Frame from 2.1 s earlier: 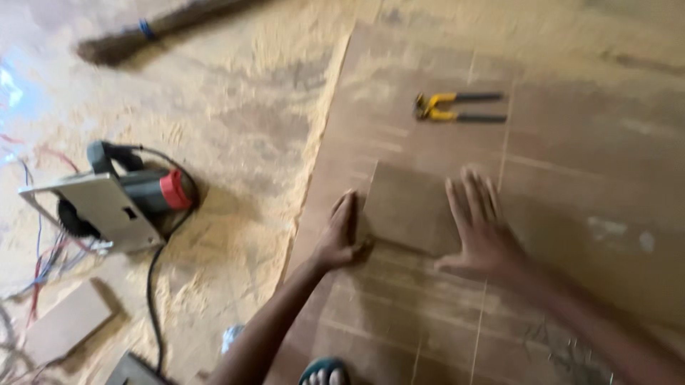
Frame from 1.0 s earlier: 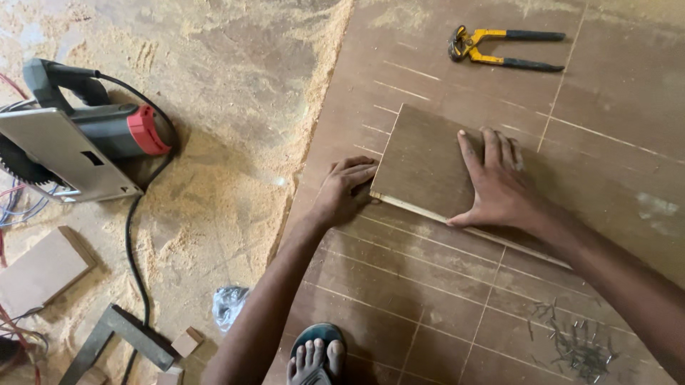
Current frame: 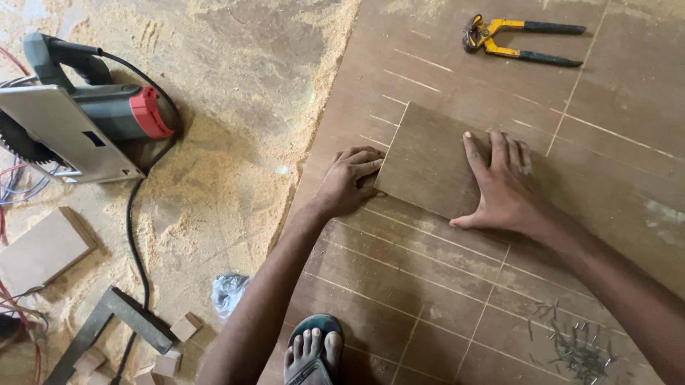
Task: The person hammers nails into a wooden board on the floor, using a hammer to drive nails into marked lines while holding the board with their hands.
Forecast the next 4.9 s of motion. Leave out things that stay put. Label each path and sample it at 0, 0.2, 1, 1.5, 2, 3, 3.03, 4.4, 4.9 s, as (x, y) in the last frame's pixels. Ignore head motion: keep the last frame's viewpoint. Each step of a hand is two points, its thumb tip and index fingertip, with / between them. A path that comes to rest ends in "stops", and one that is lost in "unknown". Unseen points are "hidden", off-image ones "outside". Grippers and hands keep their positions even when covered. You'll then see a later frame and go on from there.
long brown plywood board: (550, 207) (550, 207) (547, 204) (545, 201) (544, 202) (543, 203) (543, 202) (545, 205) (575, 217)
left hand: (381, 194)/(385, 163) (378, 194)/(383, 161) (380, 184)/(376, 167) (379, 184)/(376, 171) (378, 185)/(377, 173) (380, 187)/(375, 176) (379, 186)/(375, 176) (381, 187)/(376, 166) (376, 185)/(371, 167)
right hand: (456, 228)/(468, 135) (455, 229)/(467, 133) (453, 226)/(466, 135) (454, 228)/(466, 135) (454, 230)/(464, 135) (452, 228)/(464, 138) (451, 228)/(464, 138) (451, 228)/(464, 137) (466, 218)/(500, 145)

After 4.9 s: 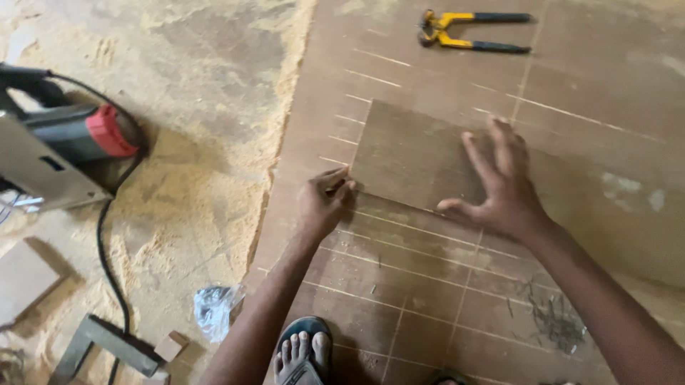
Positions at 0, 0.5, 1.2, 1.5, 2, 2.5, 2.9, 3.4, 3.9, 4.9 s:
long brown plywood board: (541, 195) (601, 229) (529, 191) stops
wooden-handled hammer: hidden outside outside outside outside outside outside outside outside (457, 293)
small metal nail: hidden hidden (548, 315) (554, 318) (524, 308) (482, 306) (449, 276) (442, 261) (349, 190) (372, 185)
left hand: (352, 183)/(346, 166) (342, 182)/(339, 169) (324, 175)/(330, 169) (318, 188)/(326, 181) (431, 275)/(442, 271) (483, 312)/(491, 305) (448, 272)/(453, 281) (430, 263)/(439, 258) (344, 196)/(351, 190) (368, 185)/(372, 180)
right hand: (442, 207)/(466, 133) (567, 339)/(584, 325) (551, 315)/(558, 318) (557, 318)/(566, 321) (530, 318)/(528, 312) (475, 310)/(476, 309) (500, 339)/(506, 332) (544, 379)/(562, 379) (551, 366)/(565, 357) (444, 319)/(439, 302)

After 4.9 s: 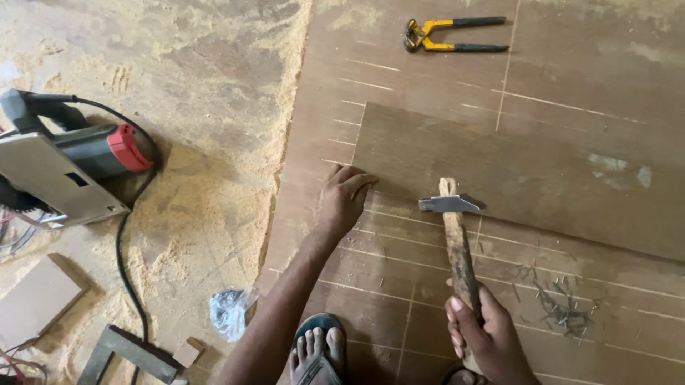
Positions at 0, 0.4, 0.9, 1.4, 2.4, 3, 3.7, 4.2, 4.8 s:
long brown plywood board: (522, 180) (522, 180) (522, 180) (522, 180) (522, 180) (522, 180) (515, 177) (509, 174) (515, 169)
wooden-handled hammer: (458, 248) (460, 247) (452, 244) (447, 238) (399, 207) (401, 209) (458, 203) (438, 175) (397, 129)
left hand: (369, 183)/(372, 178) (365, 180)/(368, 175) (369, 178)/(373, 178) (372, 183)/(374, 173) (370, 186)/(368, 162) (370, 185)/(368, 157) (349, 177)/(345, 173) (357, 173)/(350, 169) (362, 185)/(359, 157)
right hand: (454, 302)/(447, 287) (452, 303)/(447, 284) (444, 299)/(440, 278) (437, 291)/(437, 280) (413, 260)/(415, 222) (421, 260)/(419, 225) (463, 262)/(481, 222) (436, 229)/(462, 189) (400, 199)/(422, 141)

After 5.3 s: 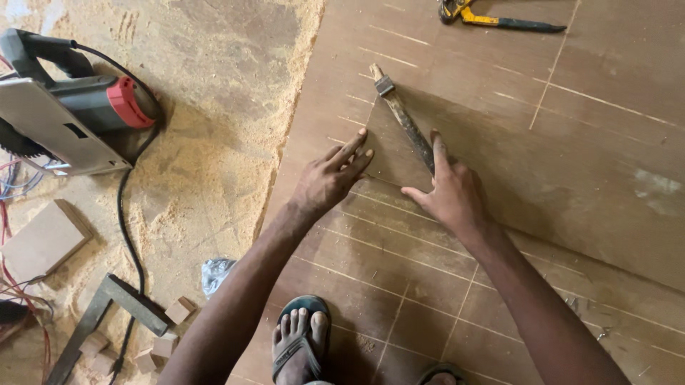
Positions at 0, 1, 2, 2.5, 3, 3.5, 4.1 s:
long brown plywood board: (531, 180) (531, 180) (536, 185) (537, 185) (529, 188) (522, 192) (523, 192)
wooden-handled hammer: (405, 120) (425, 126) (487, 176) (489, 178) (473, 161) (461, 144) (461, 147)
left hand: (365, 175)/(370, 151) (360, 167)/(374, 147) (364, 181)/(365, 123) (364, 177)/(365, 130) (361, 179)/(365, 132) (344, 147)/(357, 129) (363, 169)/(367, 166)
right hand: (403, 194)/(438, 131) (428, 175)/(443, 137) (468, 224)/(485, 196) (471, 228)/(490, 195) (461, 211)/(481, 179) (456, 191)/(476, 159) (457, 192)/(472, 162)

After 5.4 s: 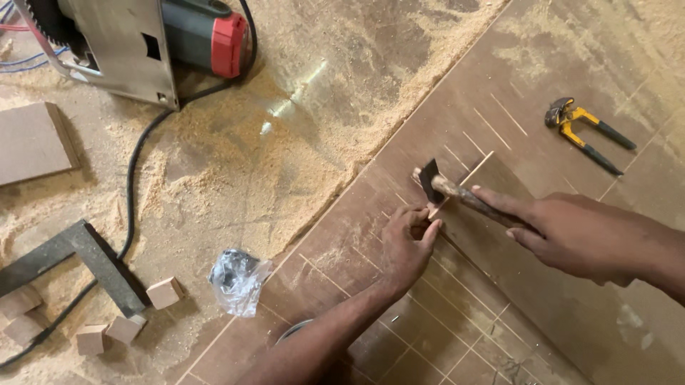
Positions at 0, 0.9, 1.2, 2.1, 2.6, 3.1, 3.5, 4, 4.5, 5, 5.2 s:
long brown plywood board: (578, 299) (579, 307) (578, 314) (584, 317) (578, 306) (570, 301) (568, 300) (566, 300) (562, 297) stops
wooden-handled hammer: (471, 199) (471, 210) (520, 185) (448, 369) stops
left hand: (439, 222)/(428, 213) (439, 223)/(431, 214) (440, 226)/(430, 219) (438, 228)/(431, 211) (437, 228)/(432, 209) (437, 229)/(433, 208) (436, 228)/(432, 207) (435, 226)/(432, 205) (435, 227)/(433, 204) (422, 232)/(430, 204) (424, 231)/(430, 204)
right hand: (524, 232)/(487, 188) (521, 245)/(487, 198) (535, 249)/(537, 191) (478, 308)/(538, 261) (482, 281)/(531, 201) (480, 281)/(522, 201) stops

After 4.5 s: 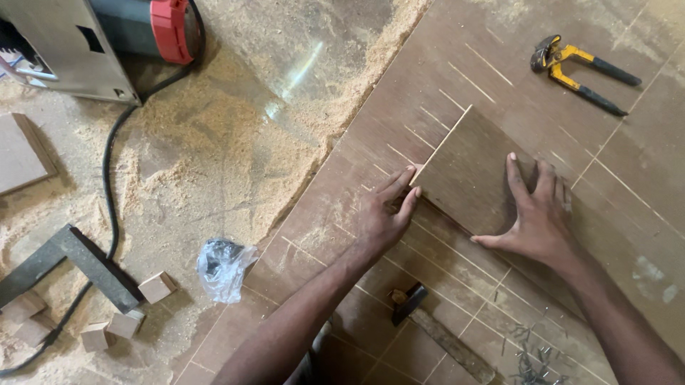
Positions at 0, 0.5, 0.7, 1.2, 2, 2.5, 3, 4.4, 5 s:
long brown plywood board: (563, 252) (562, 248) (562, 247) (559, 247) (555, 243) (557, 244) (554, 244) stops
left hand: (419, 191)/(415, 167) (408, 198)/(413, 168) (409, 197)/(413, 168) (414, 195)/(413, 167) (413, 194)/(411, 166) (408, 193)/(413, 163) (388, 195)/(403, 155) (388, 206)/(392, 152) (407, 182)/(411, 181)

